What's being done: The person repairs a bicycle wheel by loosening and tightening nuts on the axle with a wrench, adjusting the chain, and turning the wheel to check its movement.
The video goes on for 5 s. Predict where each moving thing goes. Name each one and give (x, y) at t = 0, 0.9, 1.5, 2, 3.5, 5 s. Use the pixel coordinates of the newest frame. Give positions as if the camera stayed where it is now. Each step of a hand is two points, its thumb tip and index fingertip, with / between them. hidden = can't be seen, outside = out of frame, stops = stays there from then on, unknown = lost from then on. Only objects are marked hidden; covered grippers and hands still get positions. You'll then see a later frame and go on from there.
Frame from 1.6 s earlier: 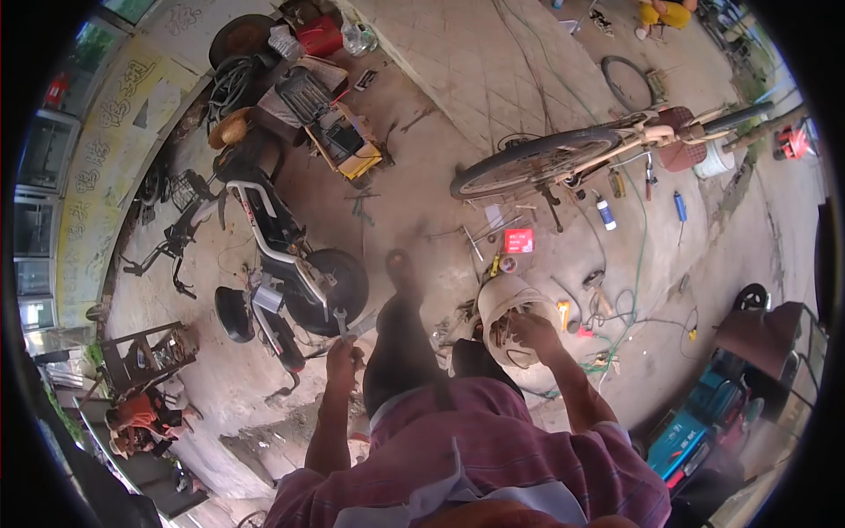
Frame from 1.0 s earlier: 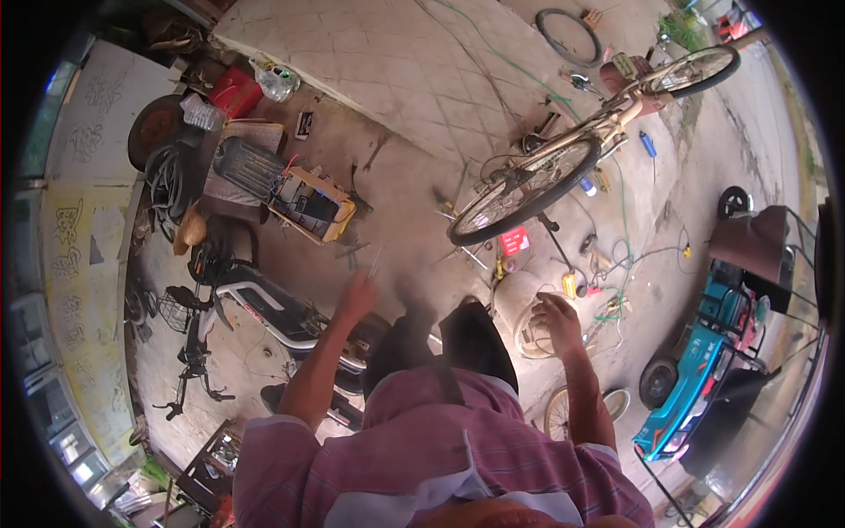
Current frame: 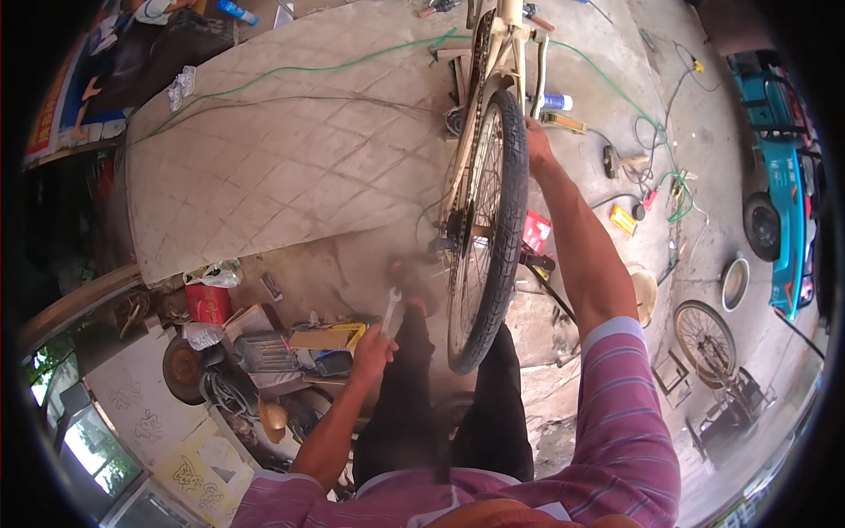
silver open-end wrench: (389, 314) (403, 273) (421, 243) (422, 246) hidden hidden
left hand: (386, 337)/(392, 328) (395, 297)/(401, 295) (412, 262)/(413, 253) (414, 266)/(411, 264) (413, 213)/(409, 208) (430, 172)/(441, 167)

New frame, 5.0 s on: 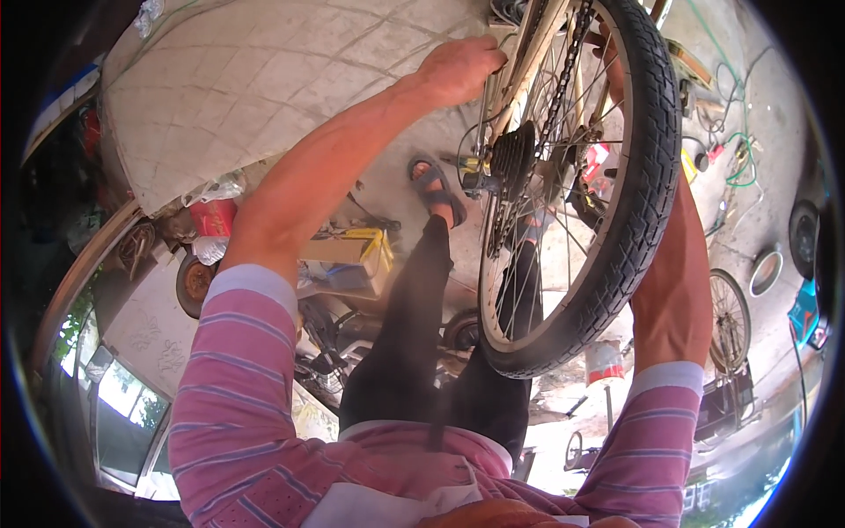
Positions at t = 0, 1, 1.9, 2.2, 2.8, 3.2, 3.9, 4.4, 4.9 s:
silver open-end wrench: hidden (483, 139) (467, 160) (460, 162) (458, 169) (457, 171) (455, 173) (429, 154) (425, 125)
bicycle rear wheel with black tire: (574, 178) (574, 178) (574, 178) (574, 178) (574, 178) (574, 178) (574, 178) (565, 201) (535, 163)
left hand: (473, 72)/(489, 67) (464, 164)/(463, 146) (468, 178)/(457, 183) (459, 180)/(451, 180) (459, 191)/(453, 191) (458, 188)/(452, 194) (456, 189)/(448, 196) (423, 180)/(417, 174) (426, 150)/(434, 152)
right hand: (595, 29)/(597, 28) (600, 23)/(592, 11) (601, 23)/(590, 11) (599, 23)/(591, 9) (597, 21)/(588, 7) (599, 22)/(590, 9) (592, 17)/(604, 21) (662, 218)/(653, 149) (502, 372)/(523, 347)

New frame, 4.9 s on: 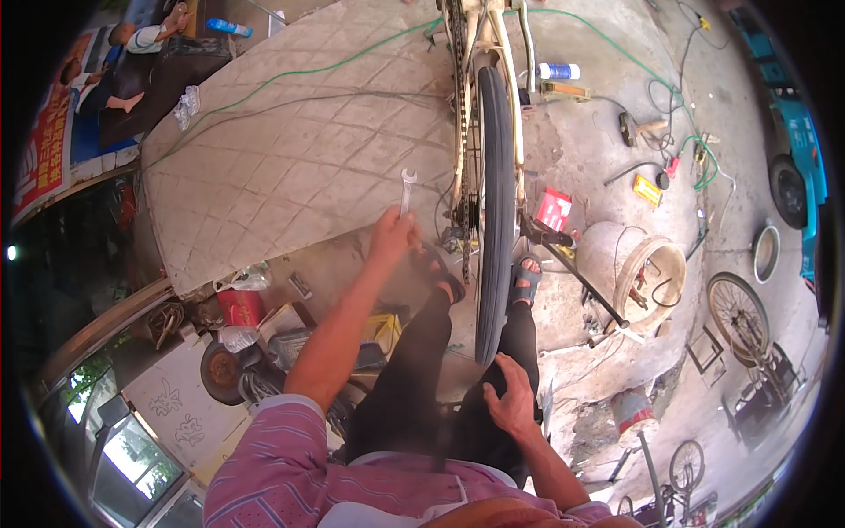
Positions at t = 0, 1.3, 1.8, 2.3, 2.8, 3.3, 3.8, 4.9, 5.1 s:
silver open-end wrench: (405, 198) (445, 153) (442, 153) (447, 149) (444, 149) (444, 143) (448, 142) (586, 360) (570, 281)
bicycle rear wheel with black tire: (492, 215) (485, 205) (480, 201) (486, 205) (492, 239) (480, 275) (490, 276) (483, 267) (483, 267)
left hand: (409, 215)/(415, 217) (458, 168)/(456, 172) (453, 164)/(452, 173) (457, 164)/(454, 170) (462, 164)/(459, 167) (464, 155)/(458, 160) (467, 153)/(460, 161) (441, 204)/(451, 181) (455, 129)/(453, 124)
right hand: (492, 380)/(504, 352) (472, 313)/(511, 266) (474, 315)/(510, 265) (471, 315)/(512, 263) (469, 313)/(514, 241) (471, 346)/(496, 289) (478, 346)/(505, 299) (561, 358)/(563, 342) (572, 292)/(559, 277)

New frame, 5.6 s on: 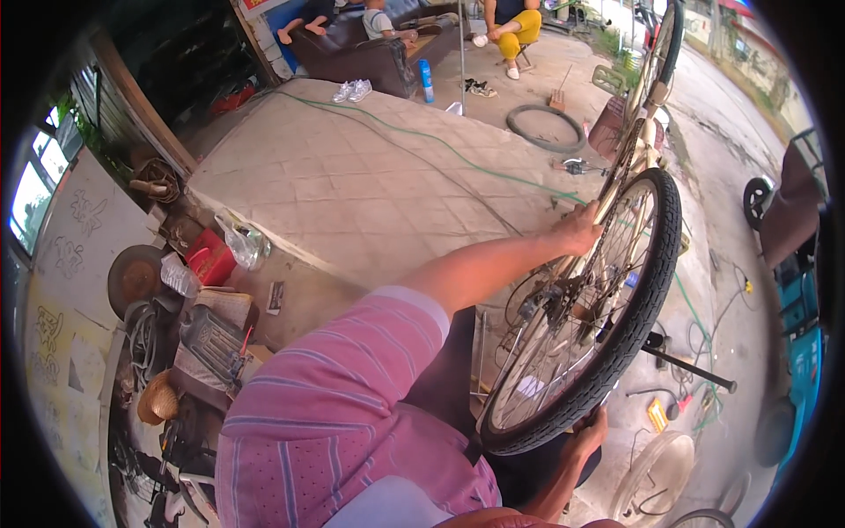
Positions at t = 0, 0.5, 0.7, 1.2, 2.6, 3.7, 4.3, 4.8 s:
silver open-end wrench: (601, 404) (605, 394) (602, 385) (603, 361) (581, 334) (585, 333) (596, 358) (581, 344)
left hand: (600, 228)/(591, 199) (597, 225)/(595, 195) (596, 226)/(593, 196) (593, 209)/(592, 206) (589, 220)/(591, 196) stops
right hand: (607, 408)/(593, 400) (604, 400)/(591, 393) (602, 397)/(589, 390) (602, 366)/(586, 365) (586, 340)/(568, 343) (590, 340)/(570, 345) (593, 373)/(582, 367) (587, 355)/(570, 353)

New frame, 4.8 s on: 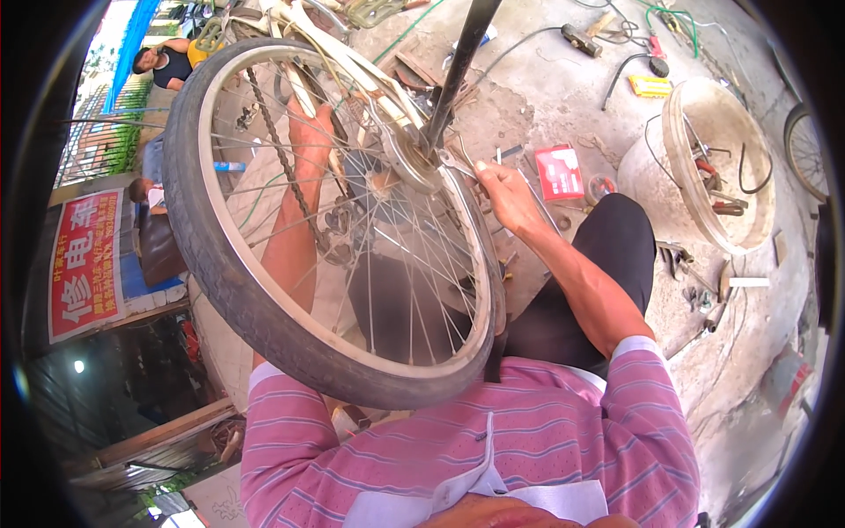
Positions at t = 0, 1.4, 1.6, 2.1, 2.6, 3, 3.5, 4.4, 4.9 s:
silver open-end wrench: (463, 168) (471, 166) (460, 159) (458, 175) (464, 166) (453, 151) (480, 165) (457, 177) (464, 166)
right hand: (480, 169)/(471, 183) (492, 172)/(484, 196) (471, 159)/(470, 180) (475, 180)/(470, 199) (479, 169)/(477, 191) (459, 146)/(461, 164) (497, 180)/(486, 197) (468, 187)/(465, 201) (483, 172)/(479, 197)

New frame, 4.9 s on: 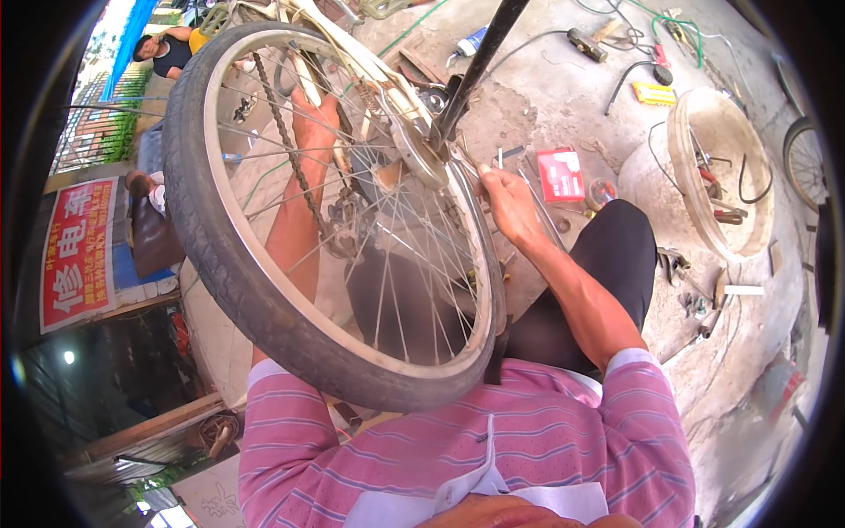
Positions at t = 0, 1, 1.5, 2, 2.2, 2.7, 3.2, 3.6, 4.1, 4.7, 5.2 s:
right hand: (488, 170)/(483, 195) (499, 181)/(492, 199) (466, 150)/(463, 168) (475, 185)/(474, 197) (491, 185)/(484, 202) (470, 155)/(467, 176) (472, 176)/(471, 187) (495, 182)/(488, 197) (466, 149)/(463, 165) (467, 167)/(465, 184) (491, 173)/(480, 193)

